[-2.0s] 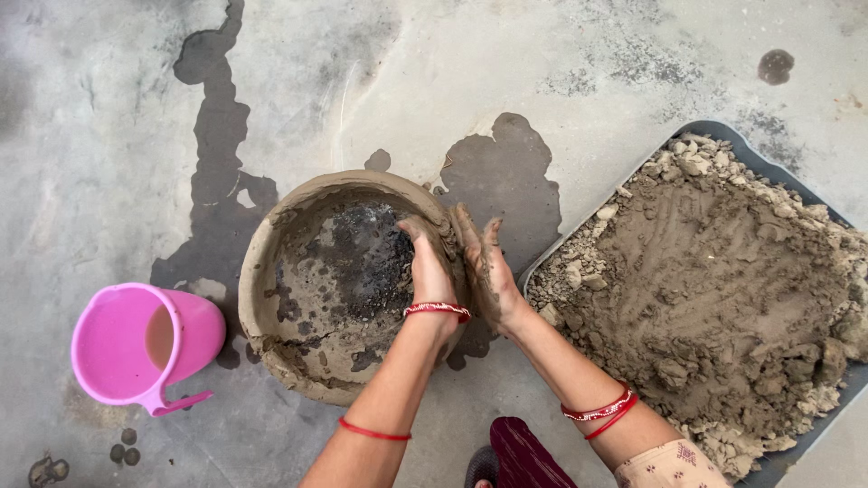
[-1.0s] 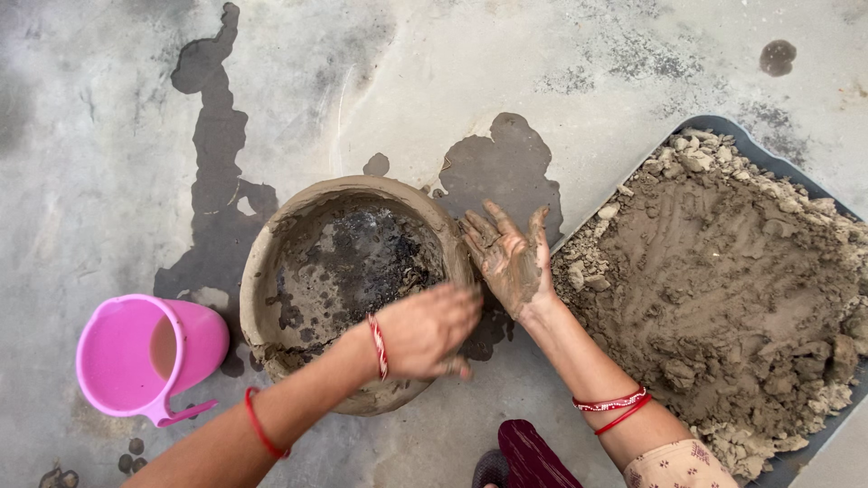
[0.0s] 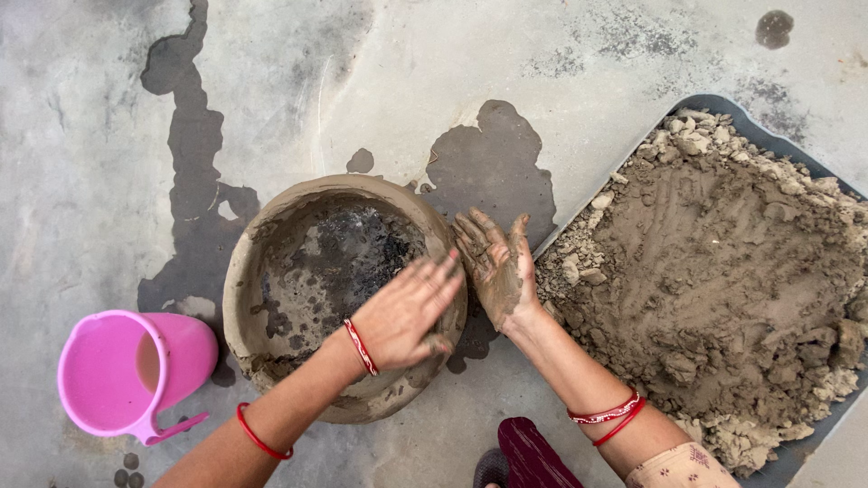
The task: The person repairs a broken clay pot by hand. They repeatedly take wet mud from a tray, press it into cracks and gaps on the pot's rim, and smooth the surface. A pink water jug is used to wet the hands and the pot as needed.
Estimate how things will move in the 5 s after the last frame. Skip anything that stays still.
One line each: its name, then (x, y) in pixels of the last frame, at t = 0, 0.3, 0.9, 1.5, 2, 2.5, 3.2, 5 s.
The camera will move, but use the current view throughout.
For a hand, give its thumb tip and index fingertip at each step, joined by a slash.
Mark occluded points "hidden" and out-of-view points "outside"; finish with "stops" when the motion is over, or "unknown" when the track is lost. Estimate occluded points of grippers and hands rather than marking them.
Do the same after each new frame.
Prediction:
large mud-coated clay pot with blackened inside: (345, 298) (346, 298) (351, 295) (355, 296) (350, 301) (341, 304) (357, 286) (355, 328)
left hand: (460, 345)/(461, 266) (446, 326)/(467, 259) (373, 216)/(397, 219) (476, 365)/(441, 306) (437, 253)/(427, 194) (479, 333)/(456, 286) (424, 310)/(423, 325) (190, 270)/(200, 265)
right hand: (528, 218)/(474, 214) (528, 219)/(482, 219) (515, 215)/(463, 208) (513, 215)/(464, 207) (510, 213)/(459, 208) (527, 210)/(467, 209) (526, 206)/(473, 207) unknown

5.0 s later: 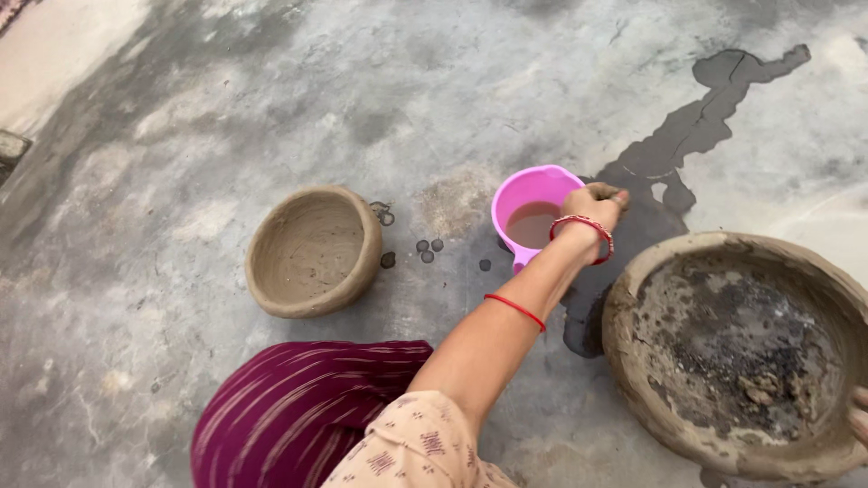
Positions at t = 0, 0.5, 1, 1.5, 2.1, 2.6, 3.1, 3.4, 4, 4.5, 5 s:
left hand: (628, 197)/(623, 199) (542, 261)/(543, 255) (555, 257)/(558, 256) (537, 258)/(533, 257) (526, 252)/(525, 249) (531, 251)/(527, 250) (528, 219)/(548, 232) (535, 237)/(547, 238) (538, 252)/(526, 251) (528, 250)/(527, 247) (537, 255)/(533, 250)

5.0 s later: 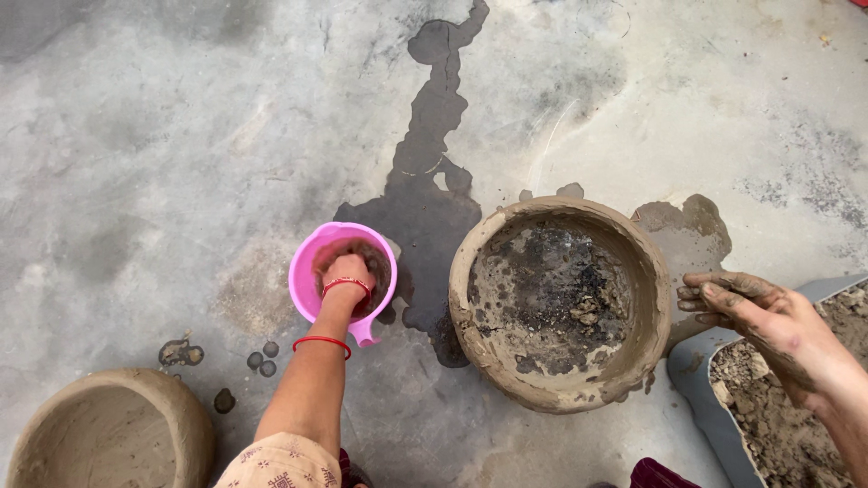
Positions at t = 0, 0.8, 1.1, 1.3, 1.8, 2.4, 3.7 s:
left hand: (368, 272)/(363, 267) (369, 244)/(373, 242) (376, 216)/(366, 212) (372, 192)/(359, 199) (371, 198)/(363, 239) (376, 257)/(379, 256) (390, 249)/(378, 222)
right hand: (709, 291)/(696, 288) (712, 286)/(695, 279) (717, 290)/(700, 284) (722, 294)/(704, 287) (723, 300)/(705, 296) (720, 304)/(703, 298) (721, 316)/(701, 305)

